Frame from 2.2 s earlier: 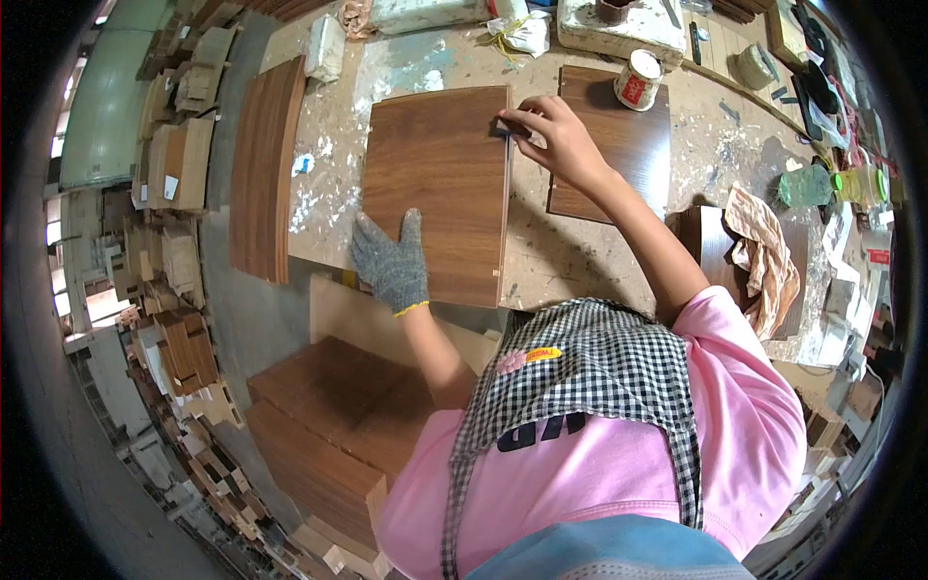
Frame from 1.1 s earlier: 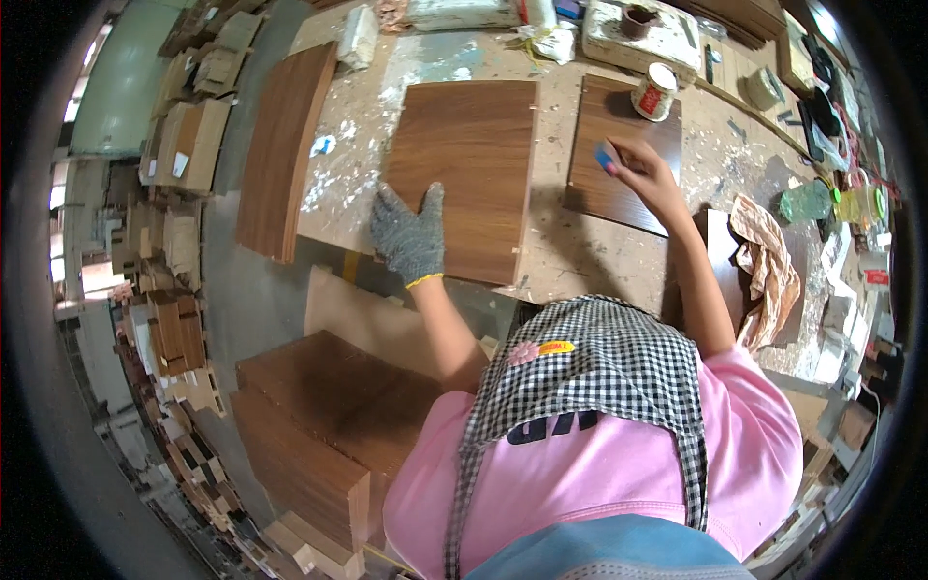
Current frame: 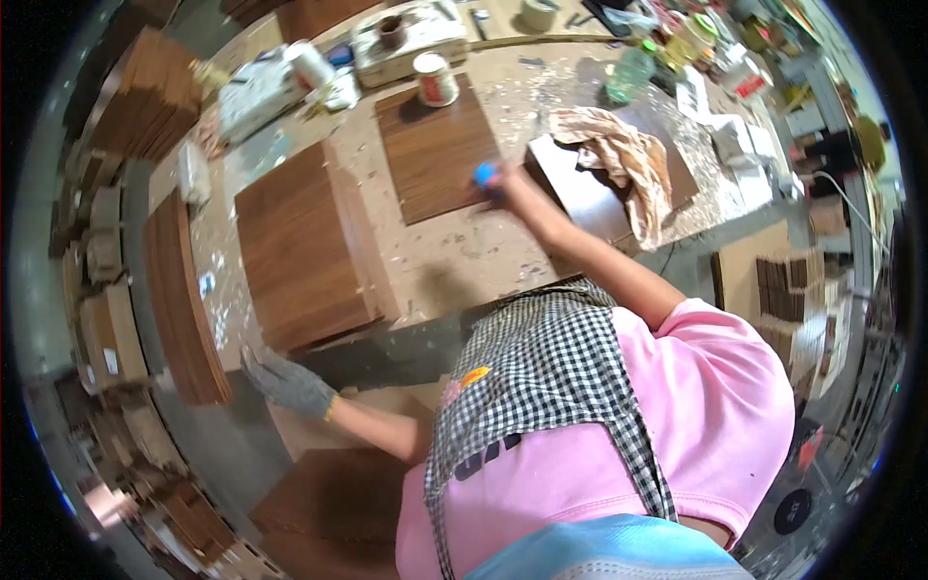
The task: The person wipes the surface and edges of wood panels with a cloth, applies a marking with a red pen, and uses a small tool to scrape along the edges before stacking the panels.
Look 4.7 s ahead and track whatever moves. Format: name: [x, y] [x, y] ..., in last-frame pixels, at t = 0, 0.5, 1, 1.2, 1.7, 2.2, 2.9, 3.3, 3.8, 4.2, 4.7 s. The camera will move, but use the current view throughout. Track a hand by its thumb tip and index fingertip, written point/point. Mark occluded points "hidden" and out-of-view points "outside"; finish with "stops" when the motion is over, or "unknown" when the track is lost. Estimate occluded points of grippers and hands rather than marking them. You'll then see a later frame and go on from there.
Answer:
stained pale pink cloth: [626, 157] [577, 208] [592, 207] [592, 207] [592, 207] [592, 207] [592, 207] [597, 221] [476, 212] [482, 220] [482, 220]
small blue sanding block: [486, 177] [622, 166] [643, 108] [614, 112] [628, 104] [634, 103] [684, 212] [683, 209] [660, 224] [659, 221] [581, 278]
left hand: [264, 350]/[253, 340] [593, 194]/[568, 159] [611, 153]/[566, 120] [609, 155]/[566, 124] [611, 152]/[567, 124] [610, 152]/[567, 121] [602, 146]/[567, 119] [604, 223]/[598, 215] [441, 199]/[417, 203] [536, 160]/[512, 140] [546, 157]/[531, 138]
right hand: [485, 179]/[474, 178] [627, 160]/[618, 156] [646, 110]/[641, 100] [622, 115]/[610, 106] [632, 107]/[623, 99] [638, 105]/[633, 91] [692, 225]/[690, 207] [681, 221]/[690, 201] [654, 235]/[666, 214] [656, 231]/[667, 214] [589, 286]/[585, 270]

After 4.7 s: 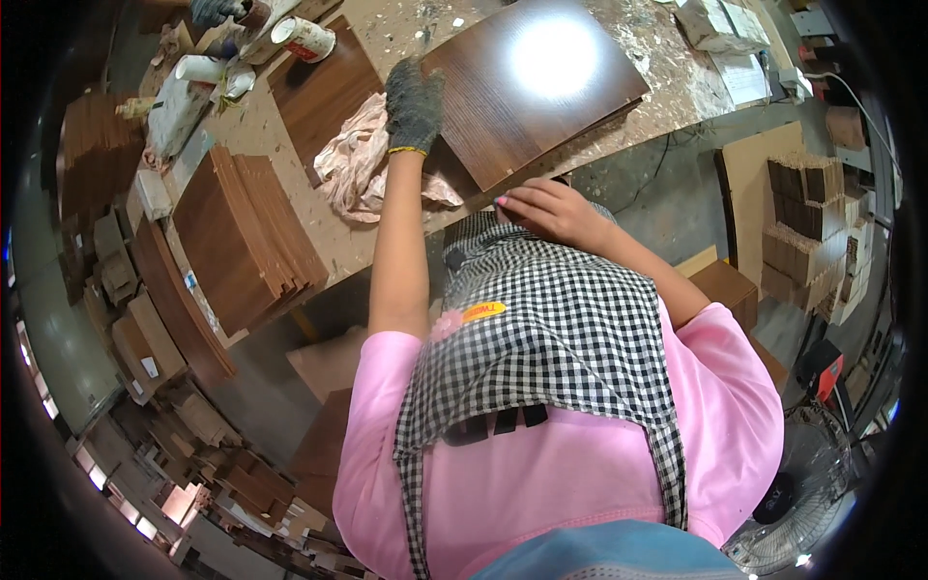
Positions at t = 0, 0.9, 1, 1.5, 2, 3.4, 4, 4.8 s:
small blue sanding block: [503, 212] [475, 202] [468, 214] [420, 55] [399, 95] outside [417, 121] [557, 42]
left hand: [441, 71]/[420, 56] [439, 73]/[417, 57] [428, 78]/[398, 63] [486, 131]/[426, 124] [488, 131]/[424, 122] [475, 152]/[418, 142] [499, 190]/[447, 162] [379, 185]/[349, 182]
right hand: [519, 220]/[503, 200] [490, 220]/[477, 203] [489, 229]/[474, 215] [428, 61]/[423, 52] [414, 100]/[398, 92] outside [441, 119]/[419, 120] [562, 52]/[562, 33]

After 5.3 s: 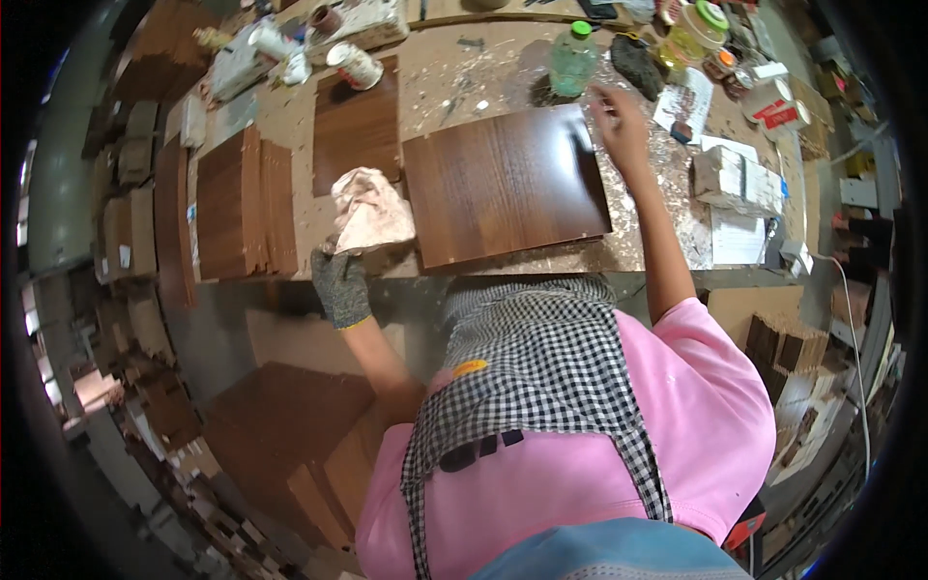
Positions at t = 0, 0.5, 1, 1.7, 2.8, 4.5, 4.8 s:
stained pale pink cloth: [370, 212] [498, 211] [423, 126] [460, 118] [626, 159] [620, 259] [580, 144]
left hand: [345, 253]/[333, 250] [446, 240]/[433, 214] [441, 225]/[417, 203] [446, 217]/[428, 198] [451, 172]/[425, 140] [524, 144]/[501, 120] [524, 148]/[502, 122]
right hand: [590, 107]/[593, 89] [509, 188]/[477, 159] [410, 169]/[407, 146] [417, 105]/[429, 106] [638, 127]/[638, 122] [628, 216]/[636, 205] [574, 148]/[572, 133]

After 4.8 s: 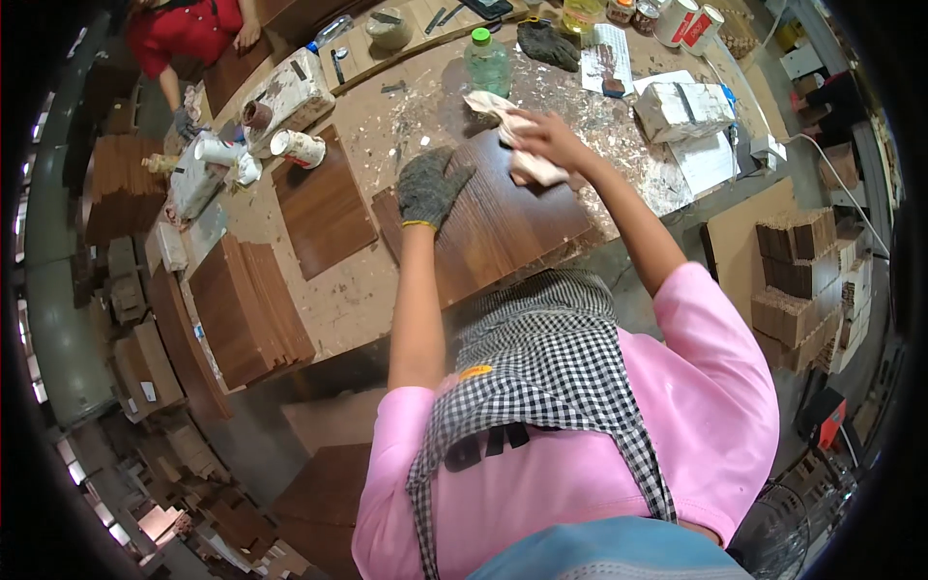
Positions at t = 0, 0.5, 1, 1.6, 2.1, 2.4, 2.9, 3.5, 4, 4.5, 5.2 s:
stained pale pink cloth: [522, 142] [546, 168] [571, 238] [540, 223] [431, 304] [428, 284] [450, 222] [433, 243] [450, 271] [450, 291] [520, 156]
glossy brown wood panel: [487, 212] [487, 212] [487, 212] [487, 212] [487, 212] [487, 212] [487, 212] [487, 212] [487, 212] [487, 212] [463, 221]
left hand: [473, 169]/[445, 152] [470, 165]/[443, 152] [472, 162]/[448, 147] [413, 198]/[393, 184] [410, 195]/[394, 183] [403, 196]/[395, 178] [392, 222]/[382, 208] [388, 193]/[389, 180] [384, 195]/[391, 184] [383, 193]/[388, 182] [393, 224]/[378, 217]
right hand: [518, 149]/[511, 136] [554, 186]/[544, 175] [569, 242]/[577, 221] [540, 269]/[536, 244] [438, 314]/[409, 309] [429, 303]/[409, 273] [450, 229]/[439, 207] [441, 274]/[416, 260] [463, 310]/[435, 311] [450, 327]/[424, 322] [514, 129]/[531, 133]

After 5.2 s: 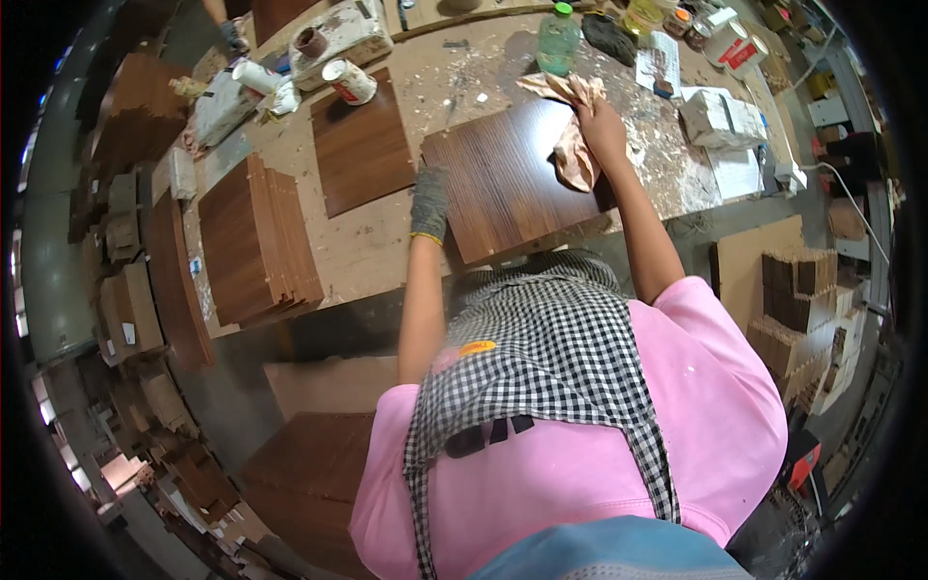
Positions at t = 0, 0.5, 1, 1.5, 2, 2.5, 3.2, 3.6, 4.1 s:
stained pale pink cloth: [577, 130] [573, 136] [642, 94] [574, 111] [512, 133] [690, 168] [511, 210] [616, 136] [656, 160]
glossy brown wood panel: [515, 178] [511, 181] [540, 158] [516, 172] [532, 176] [550, 184] [528, 175] [533, 179] [532, 171]
left hand: [442, 168]/[424, 162] [439, 170]/[410, 154] [445, 159]/[432, 138] [448, 176]/[442, 150] [452, 167]/[451, 146] [469, 249]/[487, 228] [465, 252]/[448, 231] [471, 249]/[456, 228] [457, 234]/[446, 213]
right hand: [578, 104]/[590, 112] [584, 105]/[590, 113] [669, 70]/[663, 61] [528, 123]/[530, 99] [497, 153]/[512, 126] [713, 162]/[686, 148] [507, 211]/[497, 203] [611, 102]/[614, 102] [646, 151]/[647, 144]

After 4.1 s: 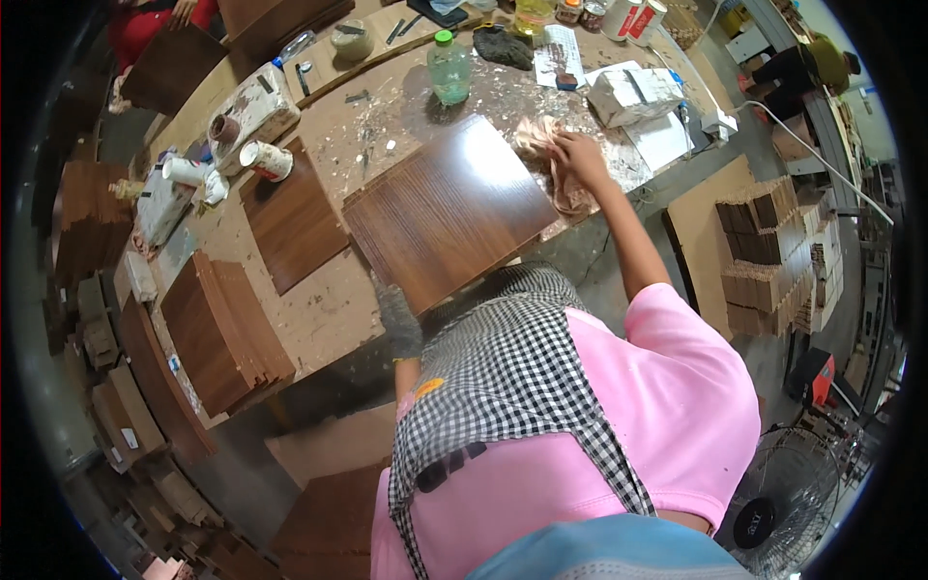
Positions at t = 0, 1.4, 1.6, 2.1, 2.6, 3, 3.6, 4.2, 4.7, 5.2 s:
small dark scraper blade: hidden [362, 204] [358, 203] [361, 200] [365, 193] [361, 200] [366, 206] [366, 217] [369, 211] [378, 241]
left hand: [392, 289]/[378, 271] [411, 297]/[386, 280] [411, 298]/[388, 280] [413, 300]/[395, 282] [411, 294]/[392, 275] [412, 292]/[384, 274] stops
right hand: [552, 148]/[552, 141] [373, 206]/[360, 200] [373, 203]/[361, 199] [374, 200]/[364, 195] [374, 196]/[366, 190] [369, 201]/[360, 195] [377, 206]/[363, 202] [382, 213]/[368, 210] [387, 211]/[373, 205] [397, 238]/[383, 234]

